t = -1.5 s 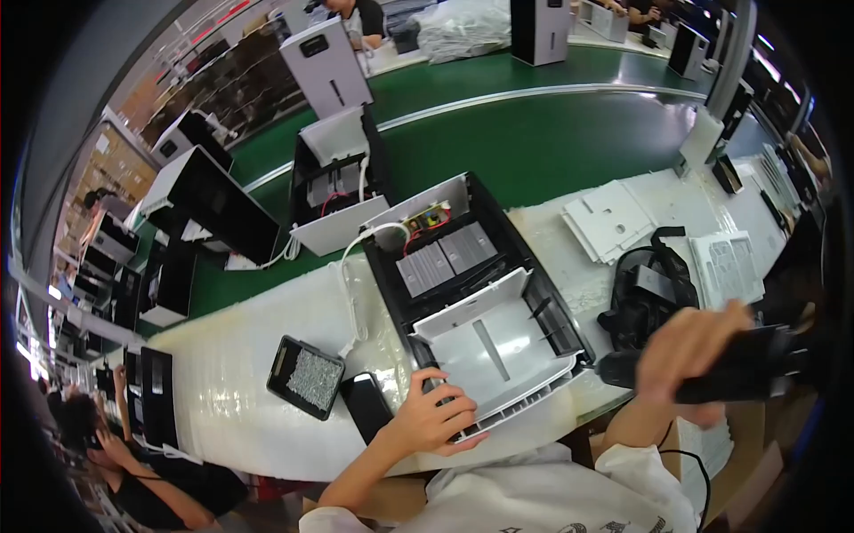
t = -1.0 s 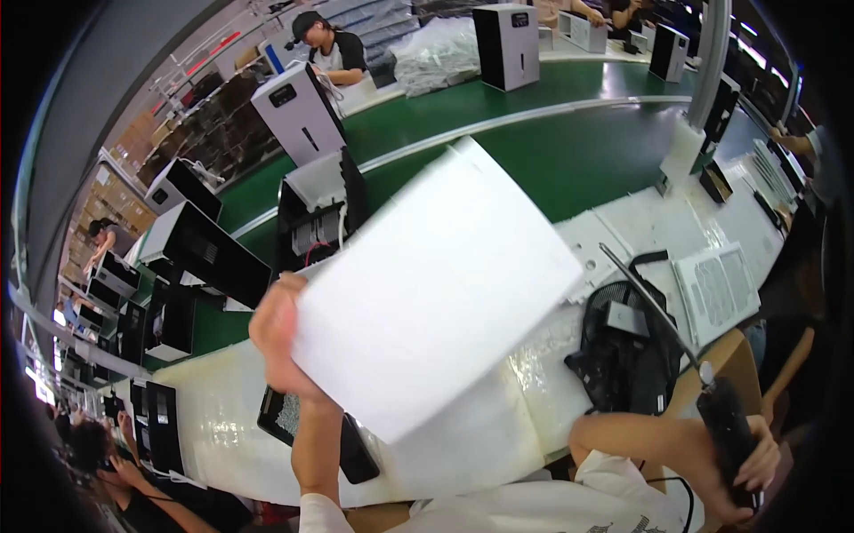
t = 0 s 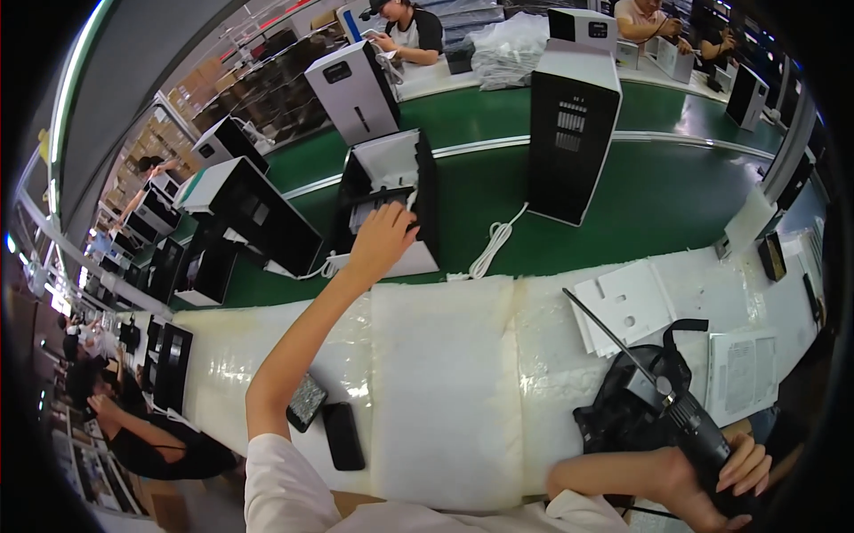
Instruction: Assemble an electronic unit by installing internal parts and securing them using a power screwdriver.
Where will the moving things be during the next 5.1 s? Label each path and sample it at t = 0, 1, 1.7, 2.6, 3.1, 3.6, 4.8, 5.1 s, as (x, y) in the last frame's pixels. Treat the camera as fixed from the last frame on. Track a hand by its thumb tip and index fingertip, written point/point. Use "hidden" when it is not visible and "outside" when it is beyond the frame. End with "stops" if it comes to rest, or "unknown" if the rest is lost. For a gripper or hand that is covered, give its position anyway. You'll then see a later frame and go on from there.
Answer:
black and white appliance housing: (387, 207) (402, 244) (398, 400) (393, 414) (393, 414) (391, 397) (399, 404) (399, 404)
black power screwdriver: (697, 434) (665, 490) (548, 363) (481, 400) stops
bundled white power cord: (413, 216) (435, 221) (426, 372) (426, 385) (521, 522) (506, 515) (526, 500) (523, 489)
left hand: (414, 227)/(411, 219) (409, 261)/(389, 256) (412, 515)/(403, 512) (401, 380)/(412, 368) (409, 497)/(423, 487) (418, 513)/(411, 501) (413, 506)/(407, 503) (344, 444)/(349, 445)

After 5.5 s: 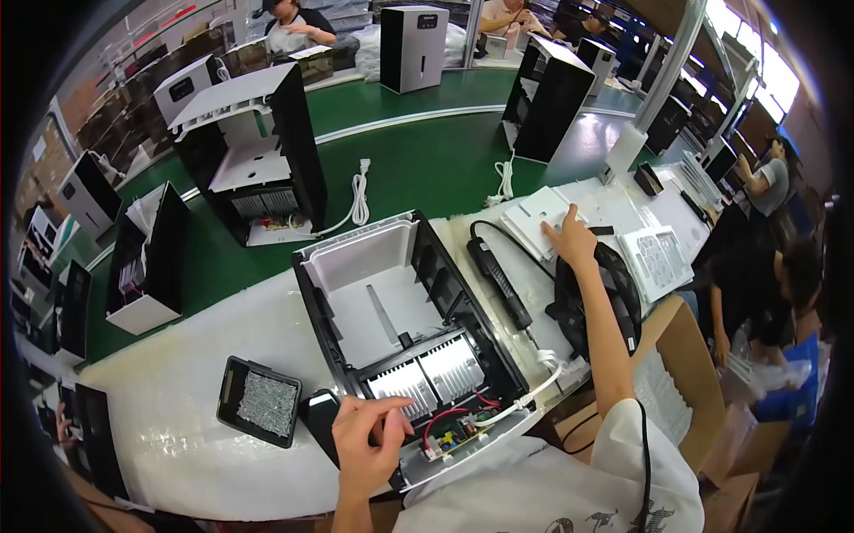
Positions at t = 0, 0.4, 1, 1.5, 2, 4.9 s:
white plastic divider plate: (544, 220) (552, 215) (393, 272) (367, 312) (356, 323) (365, 342)
left hand: (393, 411)/(405, 405) (392, 409)/(404, 402) (381, 412)/(393, 405) (378, 411)/(391, 404) (369, 416)/(381, 408) (386, 463)/(384, 456)
right hand: (544, 226)/(575, 210) (573, 218)/(595, 209) (458, 254)/(426, 220) (448, 303)/(402, 291) (435, 317)/(384, 307) unknown

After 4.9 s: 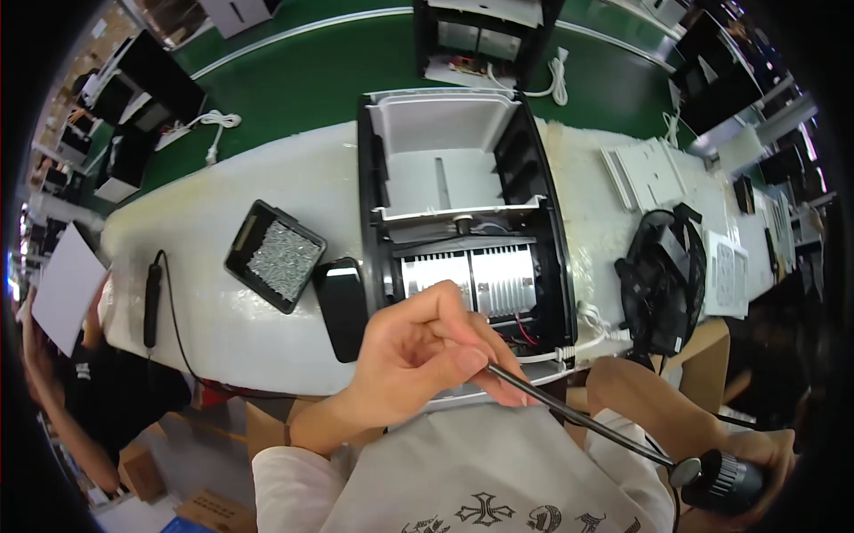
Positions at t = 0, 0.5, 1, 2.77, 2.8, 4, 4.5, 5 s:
black power screwdriver: hidden (720, 466) (668, 433) (754, 385) (755, 397) (672, 474) (543, 437) (505, 436)
left hand: (470, 366)/(468, 357) (269, 284)/(268, 273) (277, 258)/(275, 254) (450, 382)/(444, 378) (432, 371)/(426, 368) (437, 335)/(456, 308) (437, 339)/(456, 333) (440, 340)/(456, 333)

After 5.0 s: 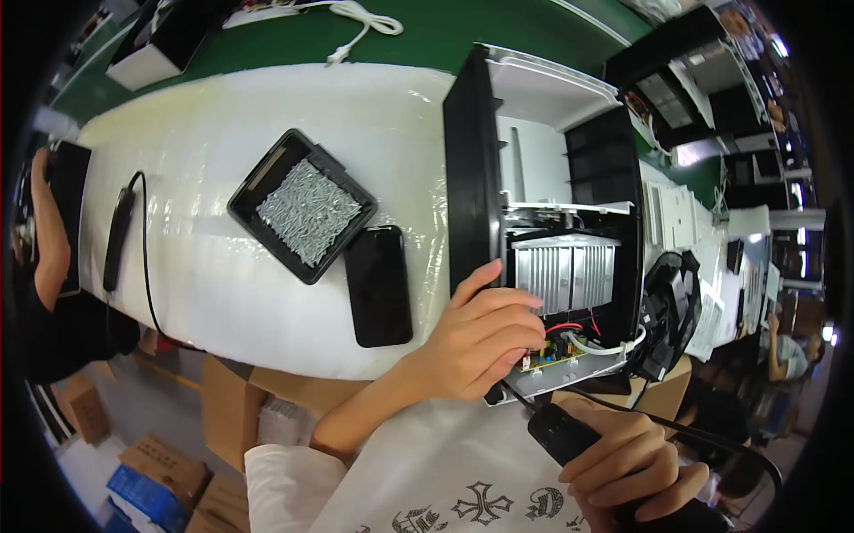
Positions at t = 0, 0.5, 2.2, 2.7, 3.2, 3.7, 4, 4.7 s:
black power screwdriver: (576, 445) (567, 450) hidden hidden (735, 407) (734, 411) (731, 412) (786, 325)
left hand: (519, 345)/(532, 339) (526, 345)/(526, 340) (471, 432)/(468, 438) (310, 201)/(304, 197) (573, 287)/(573, 279) (616, 294)/(607, 299) (631, 336)/(641, 281) (508, 266)/(490, 259)
right hand: outside/(650, 503) outside/(633, 505) unknown

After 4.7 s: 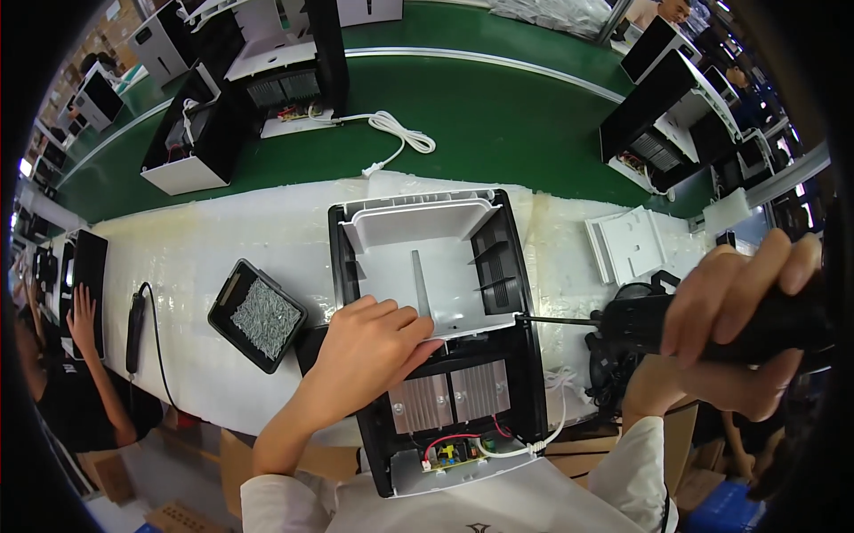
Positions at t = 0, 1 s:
black power screwdriver: (694, 326) (631, 301)
right hand: (779, 373)/(777, 264) (607, 345)/(641, 273)

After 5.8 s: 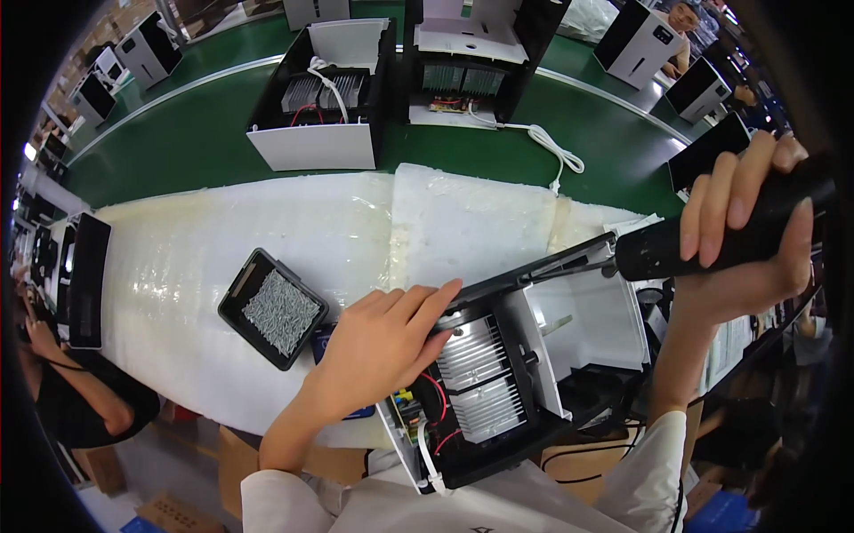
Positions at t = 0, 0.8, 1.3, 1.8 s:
black and white appliance housing: (514, 362) (499, 334) (495, 337) (495, 368)
black power screwdriver: (701, 237) (629, 232) (633, 236) (639, 232)
left hand: (444, 331)/(457, 282) (439, 331)/(451, 281) (434, 325)/(450, 281) (359, 359)/(343, 305)
right hand: (803, 206)/(764, 146) (652, 285)/(650, 207) (652, 274)/(634, 214) (662, 240)/(636, 187)

